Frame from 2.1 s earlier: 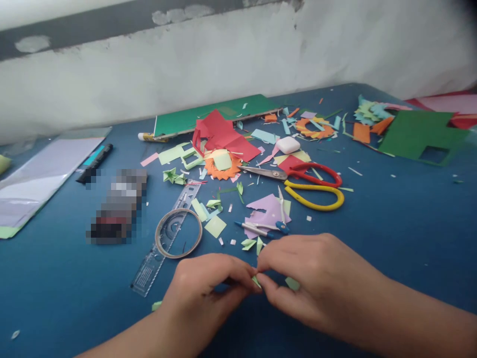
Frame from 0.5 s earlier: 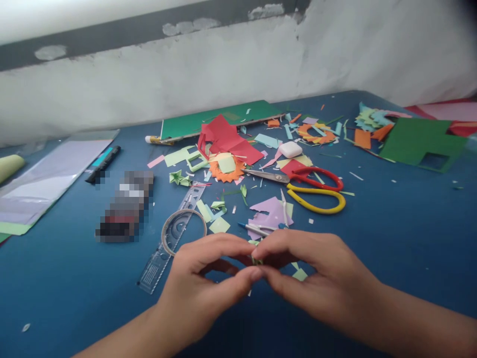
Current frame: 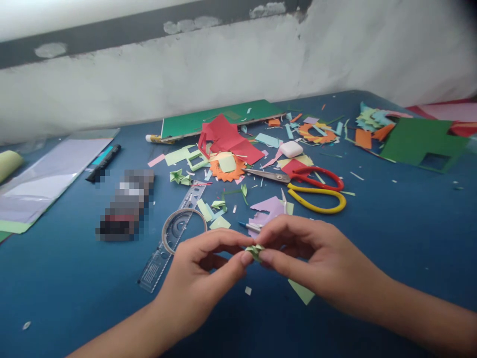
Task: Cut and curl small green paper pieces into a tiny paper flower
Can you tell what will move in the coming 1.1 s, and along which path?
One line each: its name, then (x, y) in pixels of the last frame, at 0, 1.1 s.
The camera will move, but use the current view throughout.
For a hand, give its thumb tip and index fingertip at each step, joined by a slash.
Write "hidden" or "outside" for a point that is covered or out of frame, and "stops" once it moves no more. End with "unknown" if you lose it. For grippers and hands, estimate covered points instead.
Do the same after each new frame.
right hand: (259, 254)/(257, 255) (284, 192)/(281, 193)

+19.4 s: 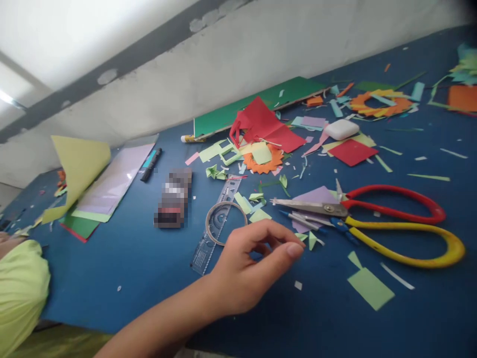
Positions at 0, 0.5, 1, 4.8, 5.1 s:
small folded green paper piece: hidden (292, 265) hidden (279, 259) (278, 259)
left hand: (300, 247)/(298, 254) (295, 247)/(301, 252) (304, 258)/(304, 267) (290, 266)/(283, 255) (279, 265)/(283, 265)

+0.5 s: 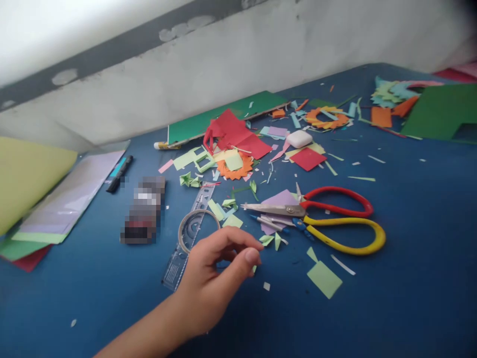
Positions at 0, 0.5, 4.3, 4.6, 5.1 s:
small folded green paper piece: (253, 270) hidden (250, 263) (249, 264) (259, 255)
left hand: (255, 252)/(261, 256) (263, 261)/(264, 271) (260, 270)/(254, 259) (250, 269)/(254, 269) (268, 264)/(259, 261)

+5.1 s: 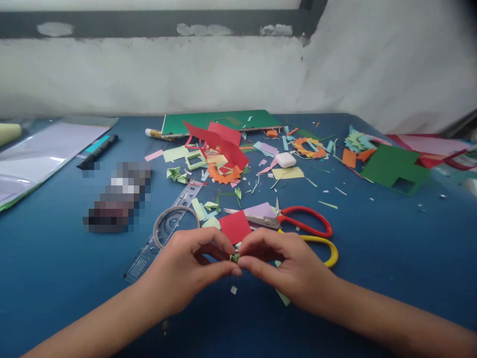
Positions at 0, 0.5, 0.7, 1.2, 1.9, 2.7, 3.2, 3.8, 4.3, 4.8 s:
small folded green paper piece: (235, 258) (238, 261) (238, 268) (243, 266) (244, 261) (243, 277) stops
scissors with red and yellow handles: (287, 228) (287, 228) (287, 228) (287, 228) (287, 228) (287, 228) (284, 231) (309, 204) (304, 229) (301, 234)
thin roll of tape: (176, 229) (176, 229) (176, 229) (176, 229) (176, 229) (176, 229) (176, 231) (205, 230) (212, 233) (221, 235)
left hand: (242, 266)/(234, 263) (246, 274)/(238, 267) (246, 282)/(238, 273) (248, 274)/(240, 275) (243, 253)/(246, 254) (204, 210)/(204, 201) (192, 247)/(199, 213) (213, 244)/(223, 214) (219, 245)/(223, 206) (229, 259)/(234, 221)
right hand: (238, 264)/(237, 260) (242, 266)/(235, 262) (241, 269)/(238, 267) (245, 268)/(240, 266) (247, 262)/(242, 259) (251, 274)/(235, 264) (298, 239)/(305, 233) (311, 220)/(307, 192) (293, 253)/(291, 215) (294, 251)/(292, 223)

